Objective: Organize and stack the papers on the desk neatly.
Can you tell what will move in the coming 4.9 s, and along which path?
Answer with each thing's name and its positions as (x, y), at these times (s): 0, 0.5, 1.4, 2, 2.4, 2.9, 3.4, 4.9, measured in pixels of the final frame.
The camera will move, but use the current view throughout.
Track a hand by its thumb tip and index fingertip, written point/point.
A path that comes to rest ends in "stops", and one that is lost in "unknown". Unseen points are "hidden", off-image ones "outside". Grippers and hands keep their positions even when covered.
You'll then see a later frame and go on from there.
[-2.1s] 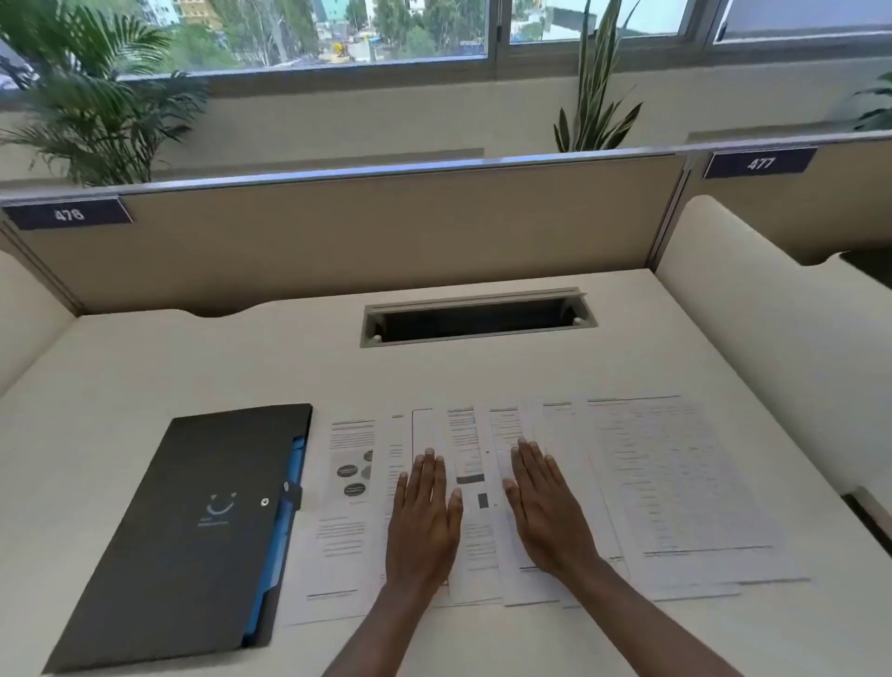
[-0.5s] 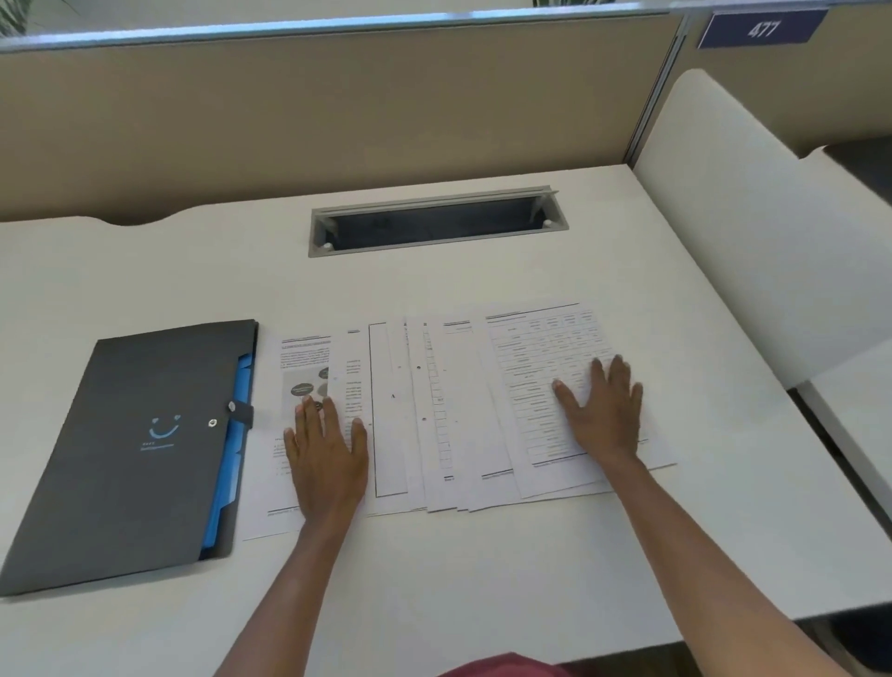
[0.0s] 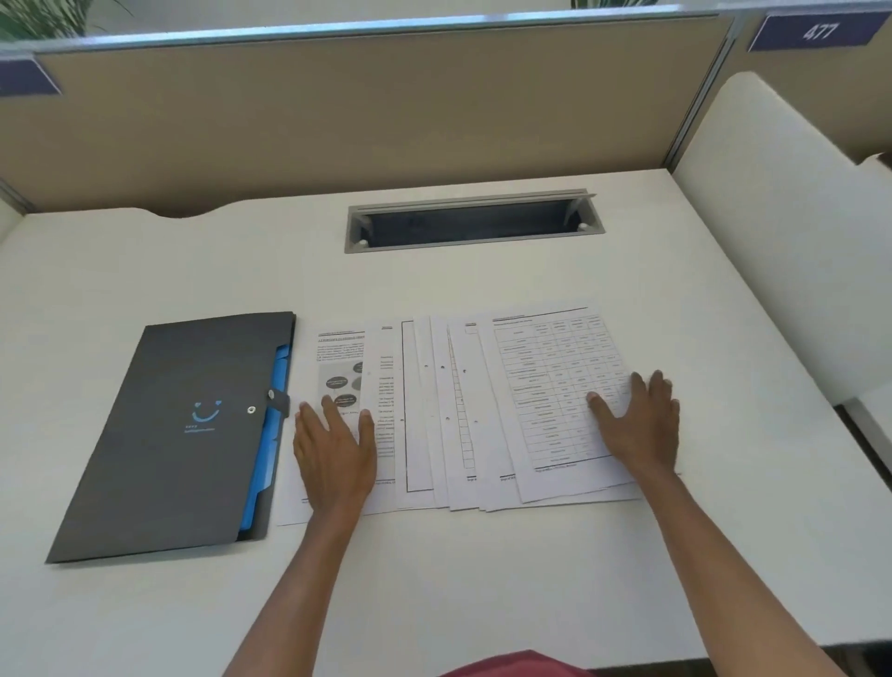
stack of printed white papers: (481, 409) (446, 410) (453, 407) (455, 396) (458, 388) (447, 385) (446, 277) (466, 288)
left hand: (363, 415)/(321, 398) (356, 409)/(320, 392) (374, 404)/(342, 384) (395, 385)/(376, 390) (402, 357)/(386, 369) (405, 365)/(401, 356) (392, 291)/(396, 281) (438, 314)/(425, 269)
right hand: (596, 395)/(640, 378) (542, 391)/(582, 382) (519, 406)/(543, 396) (512, 394)/(538, 381) (488, 369)/(525, 351) (490, 347)/(516, 344) (501, 290)/(494, 278) (506, 317)/(495, 271)

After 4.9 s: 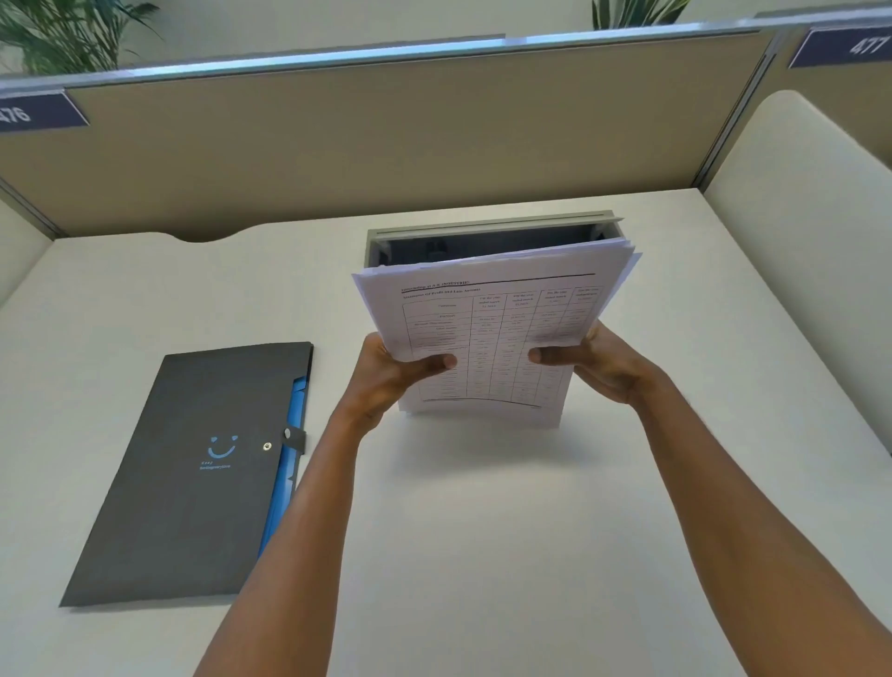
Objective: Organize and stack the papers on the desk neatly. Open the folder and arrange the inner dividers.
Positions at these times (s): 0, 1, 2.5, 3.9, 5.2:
stack of printed white papers: (492, 339) (469, 400) (488, 325) (499, 426) (483, 423)
left hand: (461, 361)/(447, 313) (441, 381)/(431, 369) (460, 356)/(450, 318) (243, 442)/(241, 428) (273, 464)/(282, 440)
right hand: (532, 361)/(520, 310) (507, 374)/(498, 375) (518, 358)/(515, 326) (539, 416)/(533, 416) (528, 417)/(521, 414)

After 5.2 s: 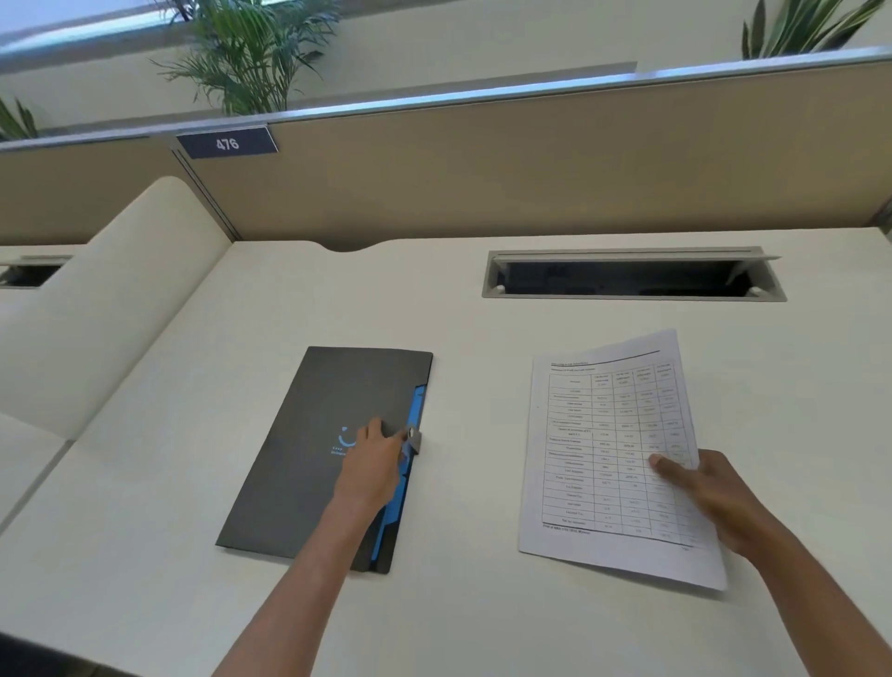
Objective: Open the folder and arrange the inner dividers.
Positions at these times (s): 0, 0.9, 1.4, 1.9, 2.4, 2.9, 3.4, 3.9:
stack of printed white papers: (616, 456) (641, 460) (678, 476) (680, 479) (676, 466) stops
dark gray expanding folder with blue dividers: (337, 449) (347, 448) (438, 458) (469, 446) (472, 448) (500, 458) (489, 447) (475, 446)
left hand: (389, 458)/(398, 438) (371, 439)/(390, 434) (409, 408)/(414, 427) (412, 374)/(420, 393) (430, 376)/(446, 383) (453, 382)/(475, 383) (466, 372)/(470, 367) (469, 401)/(450, 351)
right hand: (651, 459)/(642, 454) (666, 462)/(656, 459) (691, 472)/(683, 463) (687, 475)/(688, 462) (736, 435)/(744, 446) (515, 398)/(568, 331) (504, 363)/(531, 323) (493, 366)/(512, 332)

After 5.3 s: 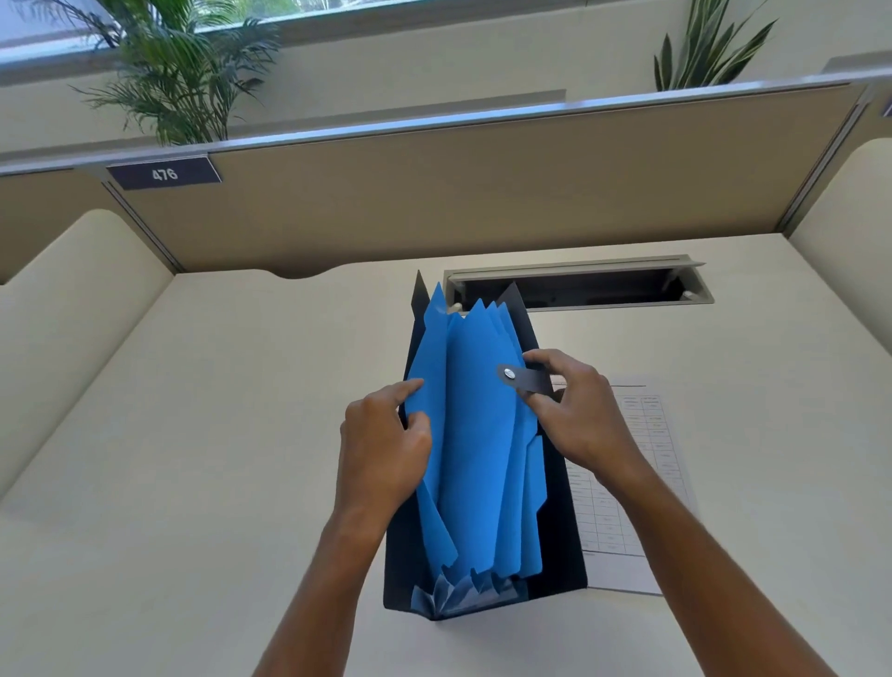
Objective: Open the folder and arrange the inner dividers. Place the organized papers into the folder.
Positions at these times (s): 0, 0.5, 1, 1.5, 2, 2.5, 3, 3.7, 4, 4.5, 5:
stack of printed white papers: (634, 458) (634, 458) (616, 472) (615, 472) (624, 474) (632, 477) (653, 452) outside (853, 452) (723, 528) (603, 470)
dark gray expanding folder with blue dividers: (474, 458) (440, 458) (481, 456) (484, 458) (486, 460) (482, 458) (485, 459) (522, 488) (519, 503) (505, 518) (534, 511)
left hand: (411, 414)/(423, 373) (404, 415)/(417, 371) (433, 414)/(444, 371) (432, 414)/(441, 371) (437, 413)/(446, 372) (433, 415)/(444, 371) (436, 414)/(451, 376) (495, 426)/(504, 389) (508, 425)/(510, 392) (500, 410)/(495, 383) (511, 413)/(502, 383)
right hand: (522, 386)/(524, 347) (640, 455)/(672, 453) (626, 474)/(692, 454) (622, 477)/(665, 466) (635, 475)/(670, 460) (653, 480)/(662, 475) (683, 447)/(671, 433) (853, 343)/(874, 301) (756, 382)/(742, 359) (661, 435)/(640, 422) (570, 428)/(571, 432)

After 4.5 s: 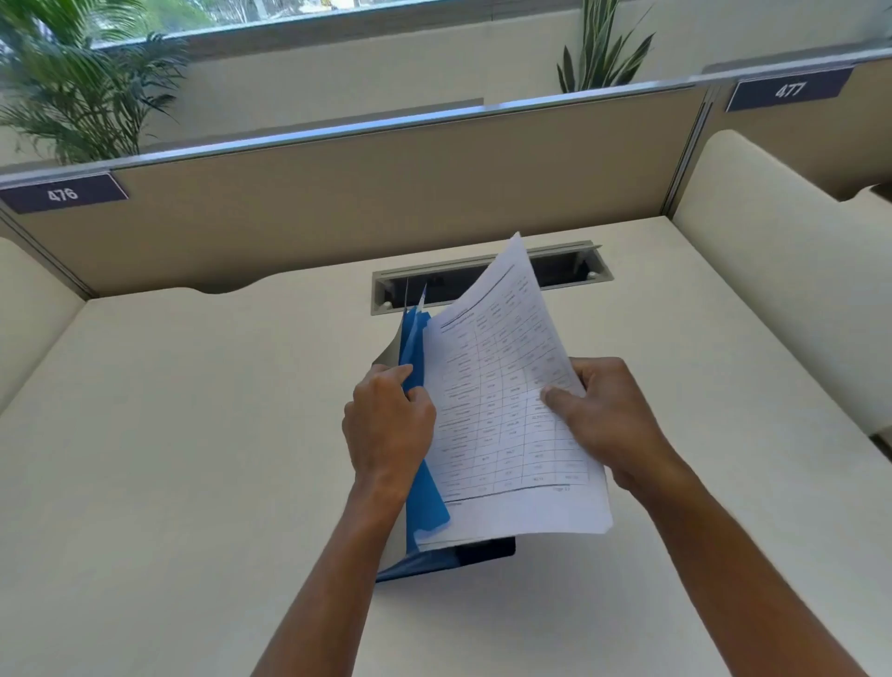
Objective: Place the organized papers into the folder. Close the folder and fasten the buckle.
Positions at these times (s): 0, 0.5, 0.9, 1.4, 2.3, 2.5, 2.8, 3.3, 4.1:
stack of printed white papers: (502, 405) (458, 400) (435, 374) (432, 375) (478, 391) hidden hidden hidden hidden
dark gray expanding folder with blue dividers: (425, 482) (449, 471) (449, 451) (436, 446) (417, 462) stops
left hand: (412, 385)/(407, 362) (421, 385)/(413, 360) (414, 387)/(410, 356) (417, 391)/(415, 368) (475, 447)/(479, 444) (482, 474)/(482, 457) (492, 482)/(477, 476) (468, 469)/(462, 442) (469, 469)/(463, 441)
right hand: (548, 386)/(531, 379) (479, 395)/(483, 399) (450, 415)/(456, 419) (433, 414)/(445, 421) (523, 443)/(526, 448) (523, 441)/(518, 449) (519, 435)/(514, 442) (496, 434)/(492, 428) (478, 451)/(476, 443)

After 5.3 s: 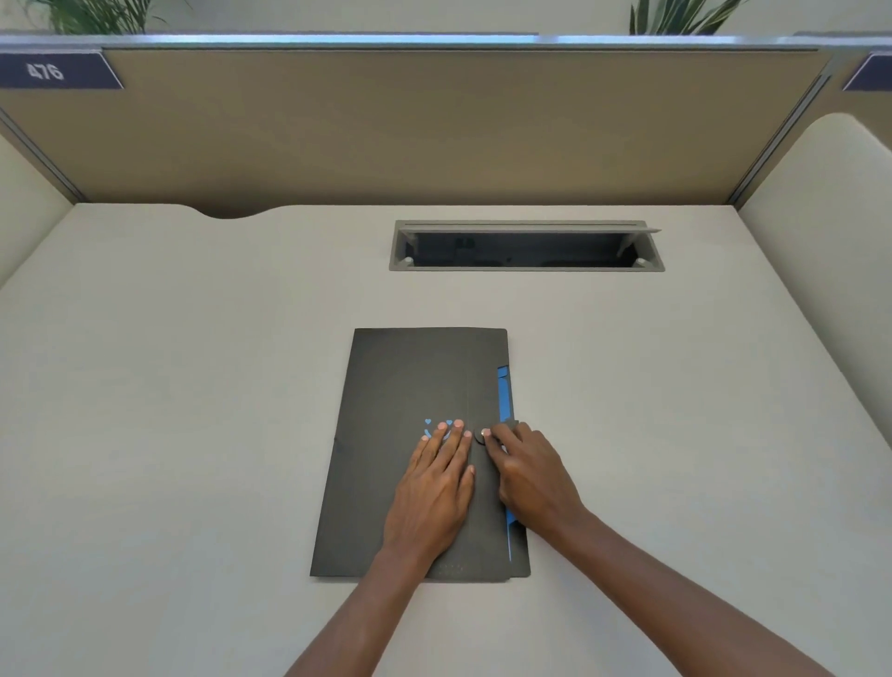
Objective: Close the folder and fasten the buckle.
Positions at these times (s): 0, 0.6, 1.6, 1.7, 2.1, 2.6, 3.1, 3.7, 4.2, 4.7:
dark gray expanding folder with blue dividers: (425, 447) (425, 448) (425, 447) (425, 447) (427, 450) (425, 448) (431, 436) (439, 368) (389, 354) (318, 306)
left hand: (468, 467)/(466, 432) (473, 467)/(468, 429) (468, 467)/(465, 429) (468, 467)/(465, 431) (471, 467)/(468, 431) (369, 437)/(323, 417) (346, 412)/(353, 418) (344, 359)/(346, 347) (301, 336)/(297, 333) (245, 294)/(241, 296)
right hand: (504, 470)/(493, 441) (473, 460)/(470, 457) (478, 429)/(521, 407) (477, 430)/(522, 404) (475, 429)/(519, 406) (480, 419)/(510, 418) (498, 411)/(505, 415) (519, 357)/(522, 352) (461, 329)/(460, 323) (387, 290)/(386, 285)

